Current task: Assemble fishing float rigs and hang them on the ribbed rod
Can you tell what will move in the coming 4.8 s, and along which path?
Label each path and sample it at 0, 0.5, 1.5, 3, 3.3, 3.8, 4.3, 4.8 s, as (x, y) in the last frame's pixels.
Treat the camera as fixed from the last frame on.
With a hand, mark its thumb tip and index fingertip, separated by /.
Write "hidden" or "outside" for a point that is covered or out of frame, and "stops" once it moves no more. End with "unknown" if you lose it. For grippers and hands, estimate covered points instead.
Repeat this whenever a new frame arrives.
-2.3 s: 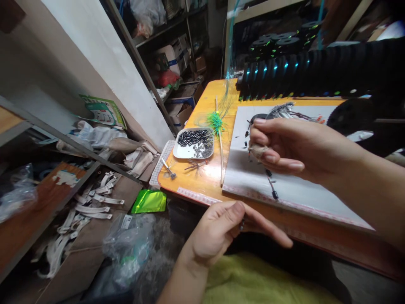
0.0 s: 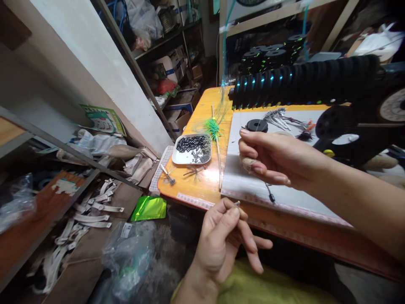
fishing line rig with black beads and sinker: (239, 205) (240, 207) (233, 179) (225, 204) (228, 196) stops
fishing line rig with black beads and sinker: hidden hidden hidden hidden hidden (243, 128) (258, 229) (246, 269)
left hand: (233, 204)/(244, 218) (232, 212)/(243, 223) (239, 152)/(244, 157) (227, 209)/(228, 194) (212, 248)/(213, 229) (200, 276)/(217, 245) (251, 219)/(269, 218) (239, 262)/(256, 299)
right hand: (237, 134)/(253, 155) (237, 134)/(253, 155) (234, 143)/(222, 153) (269, 105)/(260, 118) (245, 123)/(241, 130) (239, 134)/(245, 146) (260, 206)/(265, 229) (244, 229)/(248, 256)

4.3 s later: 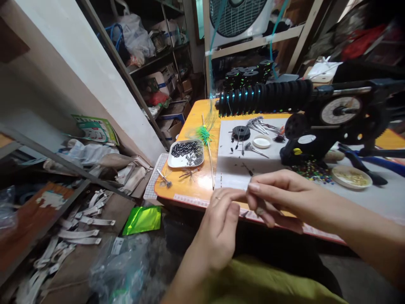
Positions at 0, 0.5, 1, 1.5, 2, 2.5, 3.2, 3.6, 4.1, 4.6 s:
fishing line rig with black beads and sinker: (245, 211) (238, 249) (246, 286) (245, 293) (239, 242) (239, 267) (244, 254) (243, 268) (246, 276) (241, 278)
left hand: (239, 204)/(254, 203) (232, 244)/(248, 274) (242, 269)/outside (240, 275)/outside (239, 223)/(254, 236) (238, 243)/(253, 263) (237, 265)/(256, 291) (237, 273)/(260, 299) (239, 273)/(264, 288) (240, 285)/(257, 283)
right hand: (244, 190)/(250, 210) (234, 213)/(239, 237) (242, 215)/(249, 237) (244, 216)/(248, 237) (241, 228)/(246, 252) (238, 201)/(258, 227) (241, 199)/(259, 225) (244, 202)/(261, 226) (247, 197)/(259, 224) (240, 271)/(237, 272)

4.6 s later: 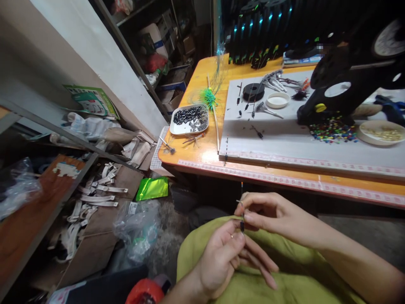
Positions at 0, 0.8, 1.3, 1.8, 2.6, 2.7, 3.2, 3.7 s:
fishing line rig with black beads and sinker: (242, 225) (246, 230) (245, 206) (252, 186) (254, 209) (254, 211) (247, 207) (245, 206)
left hand: (242, 230)/(257, 229) (247, 241)/(256, 221) (232, 195)/(236, 190) (249, 180)/(251, 189) (253, 198)/(256, 210) (251, 200)/(256, 211) (246, 202)/(248, 209) (241, 204)/(246, 208)
right hand: (243, 219)/(239, 220) (245, 216)/(244, 223) (240, 221)/(243, 221) (264, 147)/(239, 154) (254, 139)/(270, 166) (256, 138)/(269, 168) (248, 197)/(249, 206) (250, 196)/(251, 204)

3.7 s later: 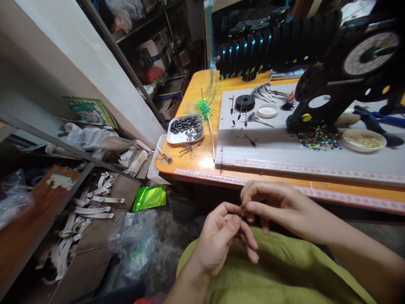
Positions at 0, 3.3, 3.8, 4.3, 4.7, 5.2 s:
fishing line rig with black beads and sinker: (242, 215) (224, 194) hidden hidden hidden hidden
fishing line rig with black beads and sinker: hidden (232, 107) (241, 105) (252, 144) (253, 153) (253, 157)
right hand: (245, 205)/(247, 213) (226, 99)/(226, 101) (242, 73)/(240, 102) (243, 86)/(247, 108) (245, 86)/(250, 108) (245, 84)/(251, 107)

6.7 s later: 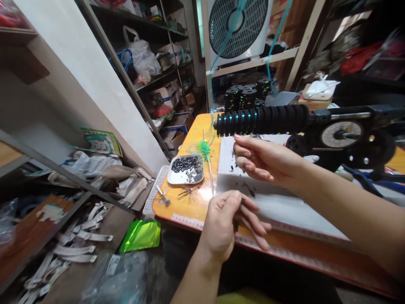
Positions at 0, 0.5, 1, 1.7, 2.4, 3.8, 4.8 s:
fishing line rig with black beads and sinker: (239, 198) (241, 208) (241, 213) (243, 209) (244, 199) (222, 208) (205, 187)
left hand: (241, 192)/(257, 213) (236, 206)/(257, 228) (236, 212)/(260, 231) (246, 200)/(243, 172) (248, 154)/(253, 160) (231, 204)/(228, 188) (248, 200)/(242, 182)
right hand: (232, 136)/(249, 155) (234, 138)/(247, 156) (236, 139)/(247, 156) (241, 141)/(232, 156) (239, 143)/(228, 155) (247, 143)/(241, 149) (235, 144)/(231, 151)

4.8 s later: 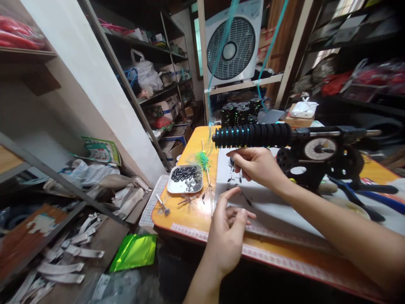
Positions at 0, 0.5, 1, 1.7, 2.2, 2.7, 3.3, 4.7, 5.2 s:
fishing line rig with black beads and sinker: (232, 165) (242, 178) (248, 211) (258, 254) (246, 218) (240, 217) (242, 214) (249, 257) (243, 214)
left hand: (245, 207)/(239, 190) (241, 193)/(239, 178) (251, 212)/(265, 234) (252, 233)/(272, 262) (240, 179)/(256, 184) (243, 173)/(254, 190) (243, 209)/(263, 234) (242, 238)/(271, 266) (245, 224)/(256, 223)
right hand: (232, 155)/(228, 161) (247, 169)/(250, 180) (239, 174)/(245, 186) (246, 171)/(250, 184) (245, 174)/(246, 184) (239, 157)/(230, 166) (235, 151)/(248, 167) (240, 161)/(246, 173) (240, 158)/(241, 172)

